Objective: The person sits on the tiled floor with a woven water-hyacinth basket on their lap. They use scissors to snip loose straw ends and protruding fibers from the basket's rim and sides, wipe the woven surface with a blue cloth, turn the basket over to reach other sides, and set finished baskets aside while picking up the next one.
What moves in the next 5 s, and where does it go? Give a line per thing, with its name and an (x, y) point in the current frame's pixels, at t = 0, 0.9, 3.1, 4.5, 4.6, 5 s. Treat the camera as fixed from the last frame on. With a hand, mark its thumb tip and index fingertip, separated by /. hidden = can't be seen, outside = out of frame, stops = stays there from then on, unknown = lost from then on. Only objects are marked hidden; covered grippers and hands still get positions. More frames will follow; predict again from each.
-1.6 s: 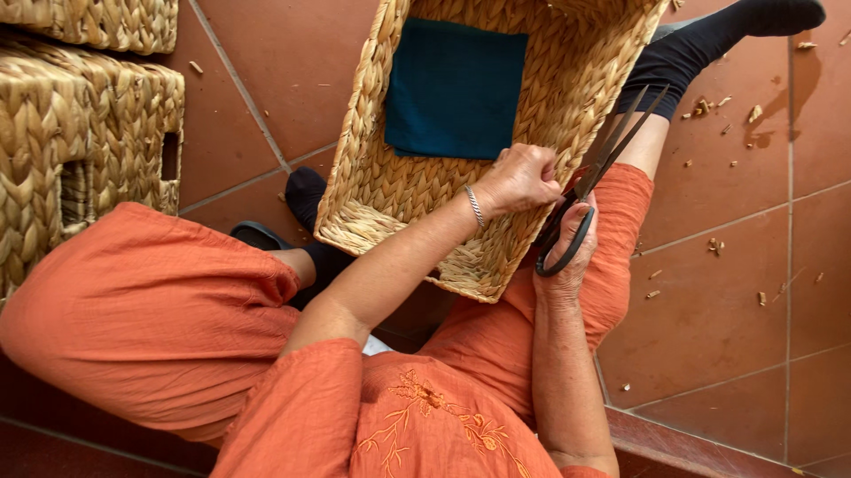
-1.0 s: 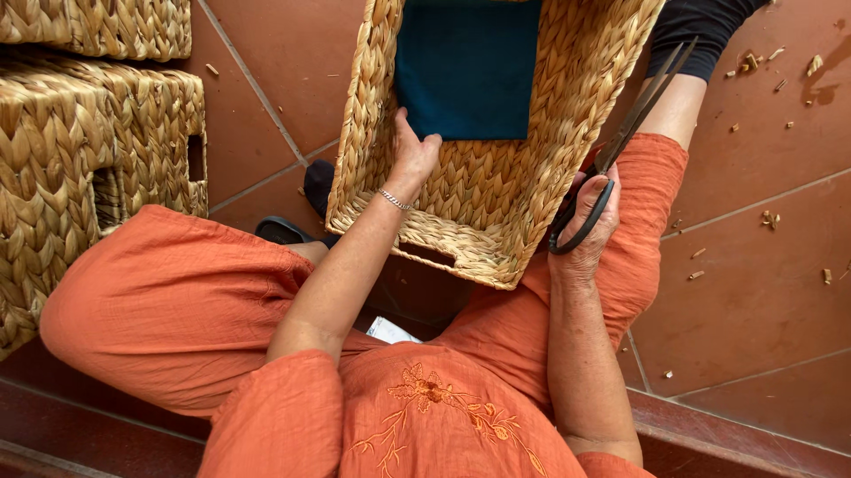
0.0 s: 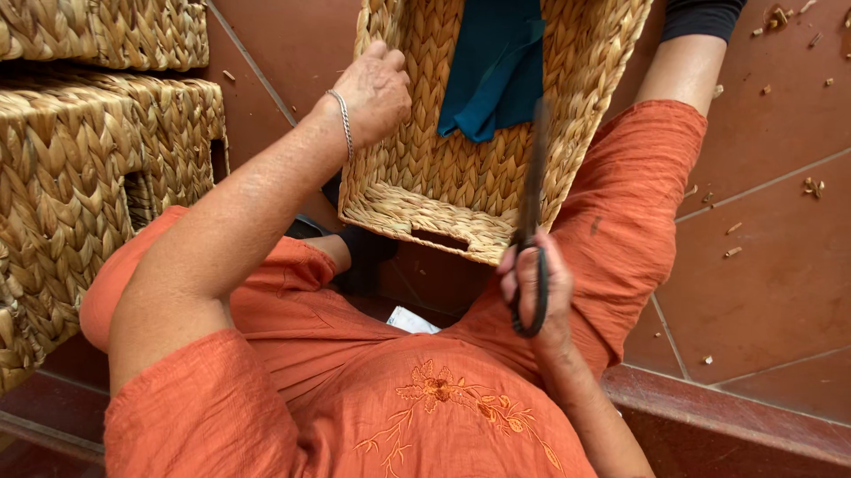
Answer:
wide woven water-hyacinth basket: (489, 113) (500, 120) (494, 139) (480, 128) (476, 129) (500, 112)
black-handled scissors: (528, 228) (398, 220) (643, 220) (698, 353) (717, 403) (672, 471)
blue cloth: (495, 69) (495, 69) (495, 69) (501, 71) (501, 72) (489, 52)
left hand: (374, 121)/(371, 113) (416, 94)/(401, 79) unknown
right hand: (532, 252)/(516, 233) (413, 228)/(406, 263) (677, 263)/(633, 218) (677, 349)/(701, 354) (693, 394)/(720, 401) (656, 457)/(678, 476)

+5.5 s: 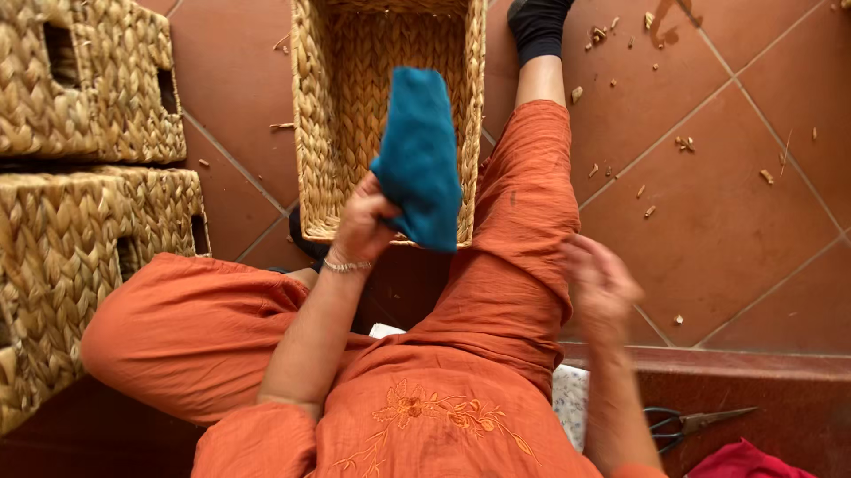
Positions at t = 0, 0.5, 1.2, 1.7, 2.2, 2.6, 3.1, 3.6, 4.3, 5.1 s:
wide woven water-hyacinth basket: (386, 106) (386, 106) (385, 99) (365, 83) (441, 134) (422, 158) (443, 135) (431, 150) (421, 147) (411, 147)
blue cloth: (420, 159) (424, 208) (527, 191) (540, 184) (373, 251) (531, 21) (360, 263) (409, 110) (441, 42) (420, 69)
left hand: (393, 208)/(408, 165) (403, 219)/(412, 206) (464, 226)/(439, 192) (440, 200)/(432, 210) (363, 244)/(377, 255) (363, 242)/(365, 266) (341, 235)/(355, 256) (322, 230)/(332, 261) (311, 225)/(334, 248) (306, 218)/(336, 226)
right hand: (589, 266)/(584, 248) (436, 236)/(453, 206) (530, 203)/(541, 170) (571, 186)/(563, 157) (430, 276)/(398, 254) (532, 57)/(546, 9) (413, 260)/(392, 254) (454, 146)/(442, 118) (479, 85)/(470, 52) (460, 103)/(451, 75)

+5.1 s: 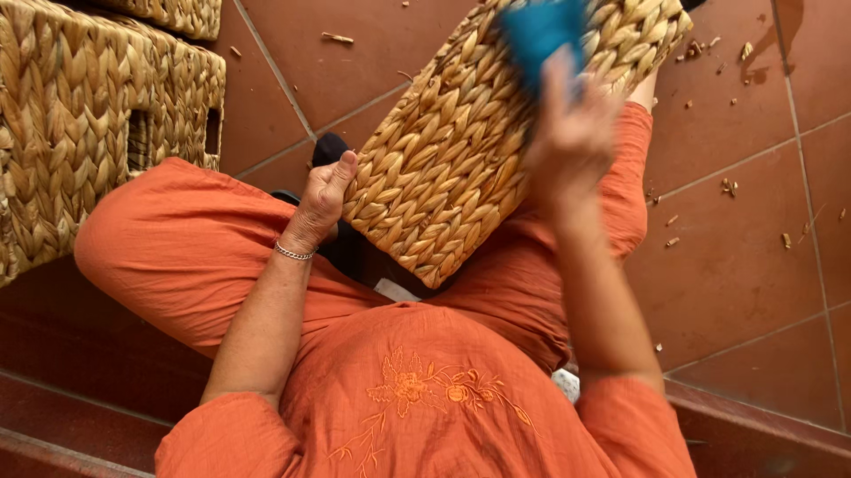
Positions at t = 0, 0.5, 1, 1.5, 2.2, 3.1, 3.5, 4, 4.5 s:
wide woven water-hyacinth basket: (492, 119) (500, 126) (499, 117) (439, 99) (401, 79) (440, 54) (440, 59) (440, 50) (430, 48)
blue cloth: (543, 40) (586, 51) (415, 267) (638, 77) (565, 28) (506, 30) (429, 35) (349, 2) outside
left hand: (346, 158)/(371, 175) (346, 154)/(363, 174) (343, 157)/(366, 180) (277, 104)/(301, 124) (294, 157)/(306, 157) (283, 70)/(294, 74) (284, 73)/(298, 79) (279, 64)/(296, 70) (278, 64)/(296, 69)
right hand: (556, 88)/(563, 56) (604, 96)/(601, 61) (454, 278)/(427, 268) (645, 68)/(679, 37) outside (499, 89)/(515, 39) (478, 78)/(460, 34) (391, 58)/(361, 1) outside

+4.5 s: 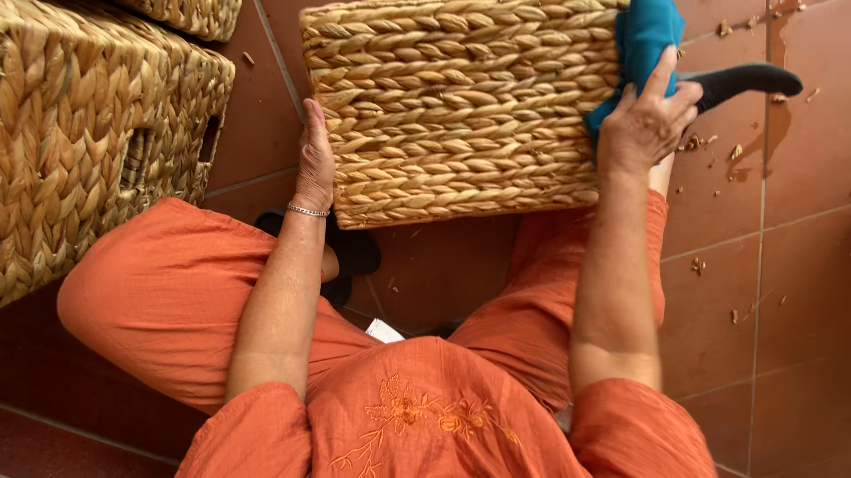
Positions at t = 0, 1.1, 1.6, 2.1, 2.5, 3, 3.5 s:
wide woven water-hyacinth basket: (463, 109) (454, 125) (464, 109) (453, 34) outside (499, 99) (499, 99)
blue cloth: (641, 56) (415, 184) (608, 185) (583, 158) (496, 145) (517, 213) (662, 200)
left hand: (303, 96)/(312, 90) (295, 97)/(293, 84) (343, 155)/(329, 143) (284, 18)/(287, 21) (334, 22)/outside (390, 120)/(390, 77) (701, 219)/(703, 173)
right hand: (624, 87)/(664, 42) (435, 235)/(431, 203) (605, 199)/(640, 168) (591, 161)/(603, 132) (500, 144)/(522, 113) (532, 218)/(522, 187) (586, 258)/(700, 200)

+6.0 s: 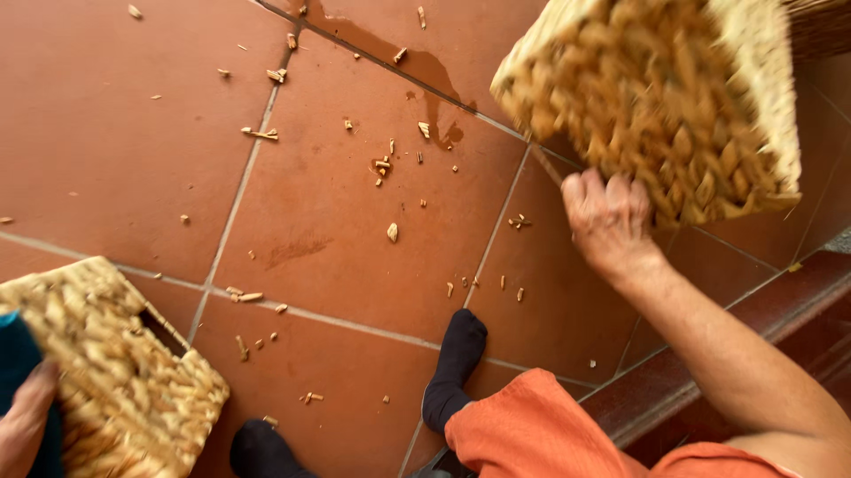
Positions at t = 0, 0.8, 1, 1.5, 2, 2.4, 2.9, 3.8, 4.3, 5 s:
narrow woven water-hyacinth basket: (652, 100) (578, 310) (574, 312) (573, 327) (531, 412) (496, 382) (500, 398) (500, 391) (500, 387) (498, 380)
black-handled scissors: hidden outside outside outside (620, 450) (635, 417) outside outside outside outside
blue cloth: hidden (288, 406) (358, 364) (395, 337) (317, 442) (301, 425) (308, 427) (305, 432) (304, 434) (292, 424)
right hand: (588, 196)/(586, 201) (411, 313)/(414, 313) (418, 362)/(420, 362) (588, 434)/(599, 427) (580, 444)/(596, 441) (579, 438)/(594, 432) (689, 458)/(710, 447) outside/(568, 466) outside/(551, 446) (521, 470)/(553, 431)

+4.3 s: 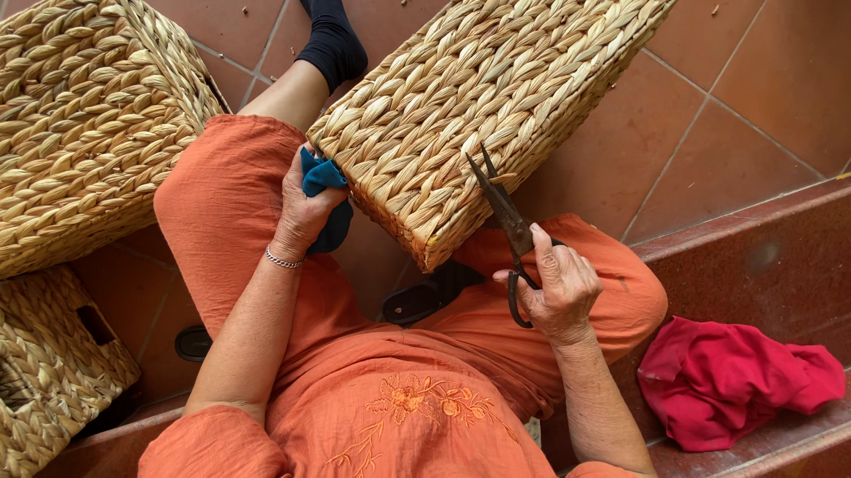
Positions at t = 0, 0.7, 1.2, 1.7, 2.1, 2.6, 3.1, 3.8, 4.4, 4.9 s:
narrow woven water-hyacinth basket: (489, 113) (485, 77) (454, 77) (454, 77) (459, 76) (452, 66) (456, 61) (464, 89) (464, 84) (463, 80)
black-handled scissors: (516, 232) (520, 222) (494, 226) (481, 232) (492, 204) (435, 163) (439, 157) (502, 211) (462, 213) (433, 199)
blue cloth: (324, 193) (315, 166) (60, 105) (65, 131) stops
left hand: (350, 185)/(335, 143) (328, 149)/(317, 134) (46, 61)/(1, 54) (302, 119)/(303, 110) (399, 136)/(391, 137) (393, 138)/(386, 137) (371, 102)/(370, 105) (399, 158)/(394, 161) (391, 166)/(391, 164) (407, 163)/(406, 157)
right hand: (496, 270)/(537, 223) (507, 251)/(541, 208) (490, 256)/(517, 218) (488, 269)/(514, 223) (507, 251)/(528, 191) (496, 215)/(483, 148) (500, 204)/(493, 140) (500, 257)/(529, 201) (464, 259)/(487, 199) (437, 239)/(458, 177)

